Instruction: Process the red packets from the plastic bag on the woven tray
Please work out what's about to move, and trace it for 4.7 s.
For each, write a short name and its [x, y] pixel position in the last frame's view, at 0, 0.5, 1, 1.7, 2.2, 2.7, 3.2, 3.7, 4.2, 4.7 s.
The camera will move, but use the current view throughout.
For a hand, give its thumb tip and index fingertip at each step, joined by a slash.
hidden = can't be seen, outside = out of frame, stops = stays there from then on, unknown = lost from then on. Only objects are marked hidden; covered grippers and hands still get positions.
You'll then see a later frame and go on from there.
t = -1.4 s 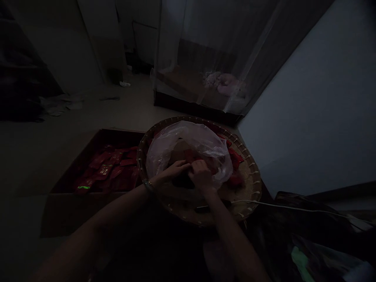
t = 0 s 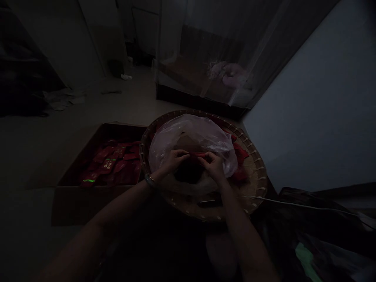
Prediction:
small red packet: [194, 156] [195, 156] [197, 156] [193, 162] [189, 163] [183, 158] [180, 150] stops
left hand: [190, 155]/[190, 155] [188, 154]/[190, 153] [187, 154]/[190, 153] [186, 166]/[192, 157] [186, 168]/[190, 159] [185, 163]/[187, 154] [183, 155]/[181, 142] stops
right hand: [199, 158]/[200, 158] [199, 158]/[198, 158] [199, 159]/[194, 156] [193, 161]/[189, 163] [193, 163]/[189, 166] [194, 174]/[191, 157] [188, 182]/[176, 172] [193, 176]/[188, 170] [197, 177]/[189, 164] [194, 181]/[188, 167]

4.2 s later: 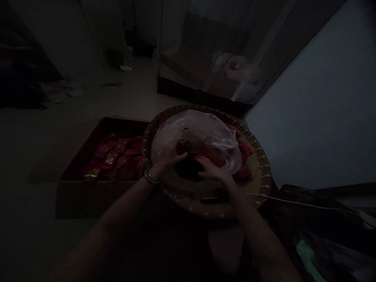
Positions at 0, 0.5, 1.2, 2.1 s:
right hand: [200, 174]/[192, 161] [197, 178]/[191, 164] [185, 176]/[178, 177] [182, 170]/[180, 169]

